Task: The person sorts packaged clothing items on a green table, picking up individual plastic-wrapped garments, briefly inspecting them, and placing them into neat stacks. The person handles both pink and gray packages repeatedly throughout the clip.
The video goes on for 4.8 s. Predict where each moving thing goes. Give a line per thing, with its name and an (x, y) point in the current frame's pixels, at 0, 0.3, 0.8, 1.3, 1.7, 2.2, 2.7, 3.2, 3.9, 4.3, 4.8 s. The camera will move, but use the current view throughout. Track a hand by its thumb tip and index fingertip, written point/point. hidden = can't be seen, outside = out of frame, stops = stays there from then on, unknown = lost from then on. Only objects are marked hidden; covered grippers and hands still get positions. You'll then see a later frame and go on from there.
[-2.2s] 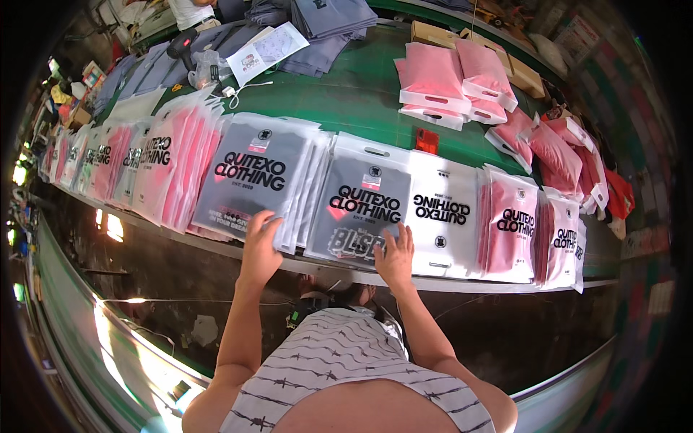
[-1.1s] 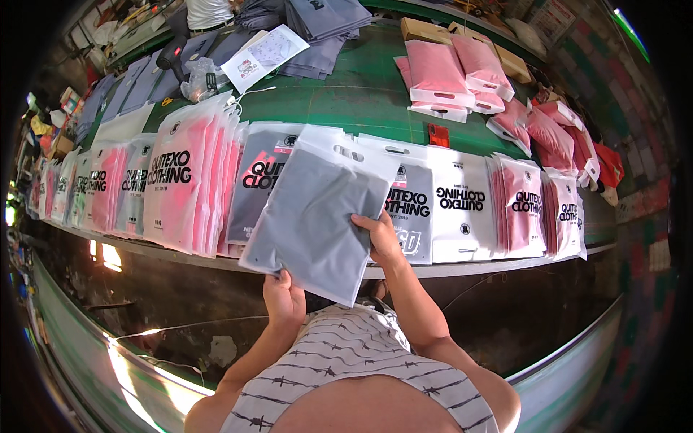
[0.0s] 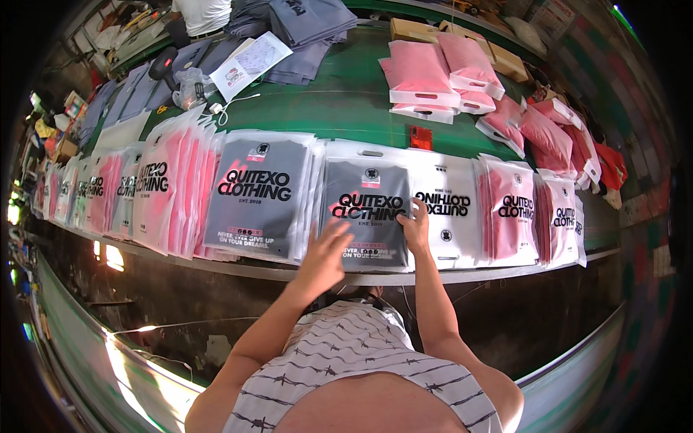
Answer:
bagged gray shirt, 'Never Give Up' print: (368, 208) (339, 210) (339, 210) (339, 210) (339, 210) hidden hidden hidden hidden hidden hidden
bagged gray shirt, 'Never Give Up' print: (260, 195) (260, 195) (246, 182) (304, 216) (321, 184) (366, 206) (359, 211) (359, 211) (359, 211) (359, 211) hidden
bagged gray shirt, 'Excuses' print: hidden hidden (252, 197) (252, 197) (252, 197) (252, 197) (252, 197) (250, 186) (285, 221) (280, 221) (361, 204)
left hand: (337, 259)/(350, 236) (268, 257)/(283, 236) (207, 226)/(215, 220) (261, 268)/(265, 256) (331, 262)/(330, 241) (392, 278)/(403, 261) (283, 254)/(290, 228) (208, 234)/(222, 224) (252, 271)/(258, 262) (246, 269)/(250, 257) (386, 260)/(391, 245)
right hand: (399, 217)/(411, 199) (400, 211)/(416, 194) (307, 242)/(311, 228) (342, 224)/(350, 199) (372, 174)/(361, 167) (397, 210)/(407, 198) (391, 218)/(401, 207) (319, 214)/(320, 197) (269, 273)/(256, 257) (303, 189)/(311, 169) (393, 198)/(388, 191)

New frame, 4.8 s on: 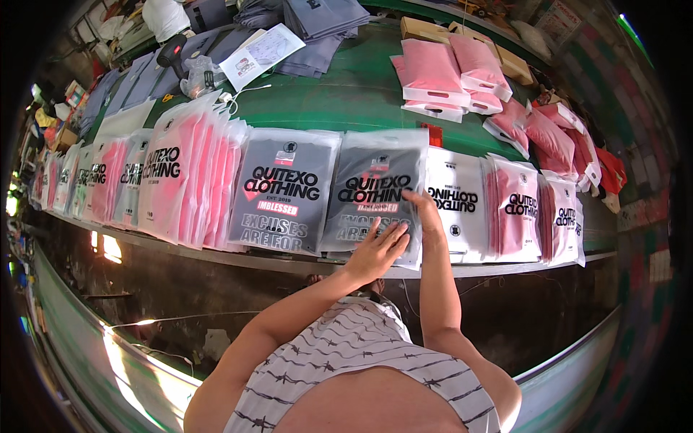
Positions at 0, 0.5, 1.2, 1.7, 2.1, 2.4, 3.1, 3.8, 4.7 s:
bagged gray shirt, 'Excuses' print: (284, 192) (284, 192) (286, 174) (289, 205) (289, 203) (294, 193) (378, 207) (359, 200) (359, 200)
bagged gray shirt, 'BLSD' print: hidden hidden (275, 186) (275, 186) (275, 186) (275, 186) (275, 186) (290, 164) (307, 209)
left hand: (398, 253)/(404, 238) (399, 271)/(411, 250) (261, 213)/(268, 193) (247, 249)/(259, 240) (257, 249)/(254, 241) (280, 236)/(278, 223) (335, 261)/(344, 236) (249, 186)/(254, 172) (252, 256)/(251, 246)
right hand: (407, 192)/(401, 185) (406, 209)/(421, 195) (394, 203)/(399, 196) (320, 220)/(350, 197) (258, 219)/(254, 201) (310, 161)/(308, 160) (410, 213)/(429, 196) (333, 219)/(336, 210) (266, 232)/(262, 216)

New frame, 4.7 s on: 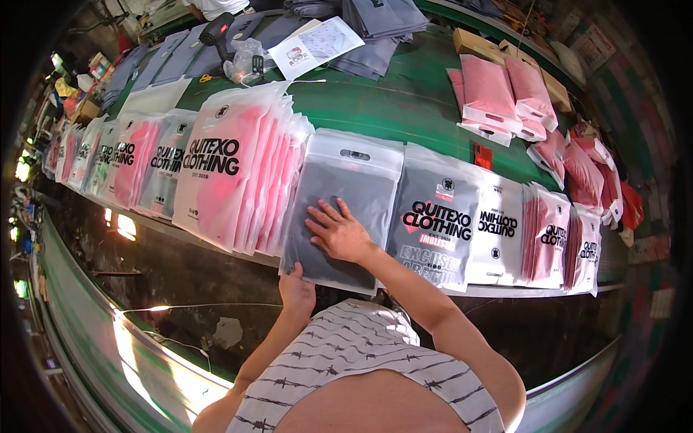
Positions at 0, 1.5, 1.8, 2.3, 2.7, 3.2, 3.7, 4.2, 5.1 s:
bagged gray shirt, 'BLSD' print: (344, 211) (396, 235) (410, 274) (502, 262) (566, 269) (561, 242) (551, 240) stops
left hand: (297, 260)/(296, 249) (408, 329)/(424, 301) (384, 250)/(380, 227) (503, 254)/(497, 226) (566, 278)/(565, 259) (549, 233)/(543, 223) (526, 238)/(524, 235) (509, 277)/(505, 270) (328, 243)/(336, 228)
right hand: (317, 238)/(313, 220) (429, 244)/(404, 228) (447, 284)/(426, 263) (528, 325)/(519, 300) (553, 317)/(558, 311) (553, 283)/(557, 278) (542, 272)/(534, 272) (520, 289)/(511, 296) (391, 253)/(387, 260)

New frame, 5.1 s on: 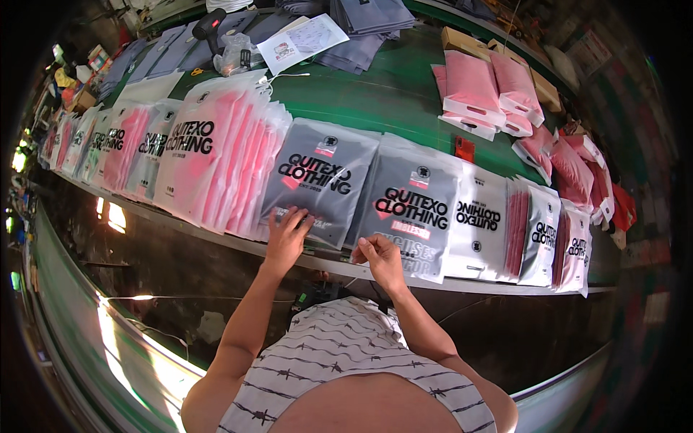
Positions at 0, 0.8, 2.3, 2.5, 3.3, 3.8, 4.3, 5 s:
bagged gray shirt, 'Never Give Up' print: (317, 182) (315, 208) (422, 206) stops
bagged gray shirt, white graphic print: hidden (302, 135) (327, 159) (274, 157) (309, 211) (308, 206) (336, 178) (502, 248)
left hand: (301, 230)/(309, 214) (284, 231)/(280, 219) (289, 175)/(288, 171) (250, 189)/(259, 190) (283, 261)/(288, 257) (277, 246)/(276, 238) (336, 260)/(340, 242) (449, 240)/(443, 211)
right hand: (362, 240)/(358, 247) (342, 240)/(354, 219) (367, 240)/(370, 228) (335, 219)/(338, 208) (281, 224)/(279, 204) (310, 170)/(322, 152) (319, 253)/(350, 206) (526, 281)/(523, 266)

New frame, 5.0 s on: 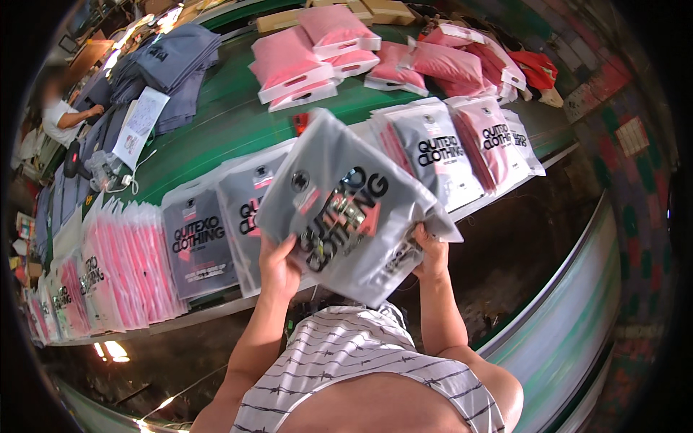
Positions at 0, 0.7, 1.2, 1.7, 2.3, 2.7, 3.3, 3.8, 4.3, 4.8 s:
bagged gray shirt, white graphic print: (352, 211) (433, 153) stops
bagged gray shirt, 'Never Give Up' print: (198, 238) (198, 238) (198, 238) (198, 238) (170, 218) (180, 241) (206, 264) (195, 267) (224, 262) (299, 251)
left hand: (292, 237)/(281, 209) (399, 139)/(388, 136) (298, 217)/(295, 211) (224, 296)/(219, 280) (153, 231)/(151, 224) (175, 298)/(169, 286) (212, 314)/(209, 310) (186, 305)/(181, 300) (236, 325)/(231, 319) (240, 245)/(231, 227)
right hand: (418, 223)/(412, 205) (460, 183)/(482, 175) (377, 212)/(380, 197) (265, 256)/(259, 246) (208, 280)/(208, 274) (213, 225)/(217, 213) (191, 280)/(180, 266) (189, 240)/(194, 225) (259, 247)/(239, 245) (352, 241)/(323, 238)

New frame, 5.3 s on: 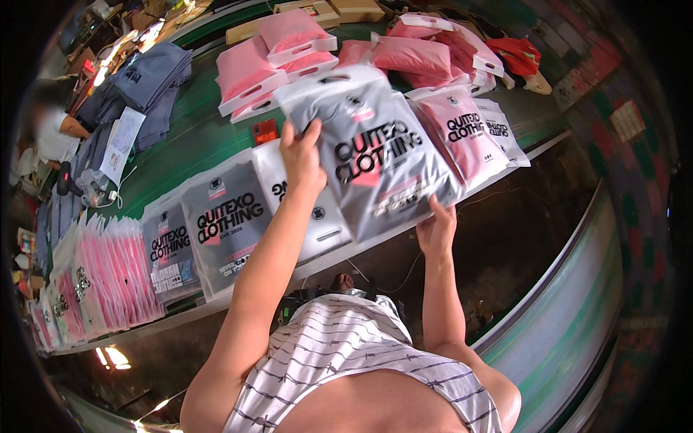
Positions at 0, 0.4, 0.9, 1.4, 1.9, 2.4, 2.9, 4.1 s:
bagged gray shirt, 'Never Give Up' print: (374, 152) (394, 149) stops
bagged gray shirt, 'Modern Culture' print: (169, 249) (169, 249) (169, 249) (169, 249) (147, 219) (194, 270) (191, 272) (237, 227)
left hand: (318, 121)/(305, 110) (345, 135)/(328, 126) (212, 241)/(209, 235) (199, 293)/(196, 280) (130, 253)/(129, 250) (179, 315)/(178, 306) (182, 313)/(175, 309) (211, 298)/(206, 272)
right hand: (436, 195)/(435, 178) (436, 180)/(451, 172) (360, 202)/(363, 184) (241, 267)/(230, 255) (189, 301)/(182, 296) (201, 278)/(210, 260) (182, 283)/(180, 263) (258, 218)/(259, 195)

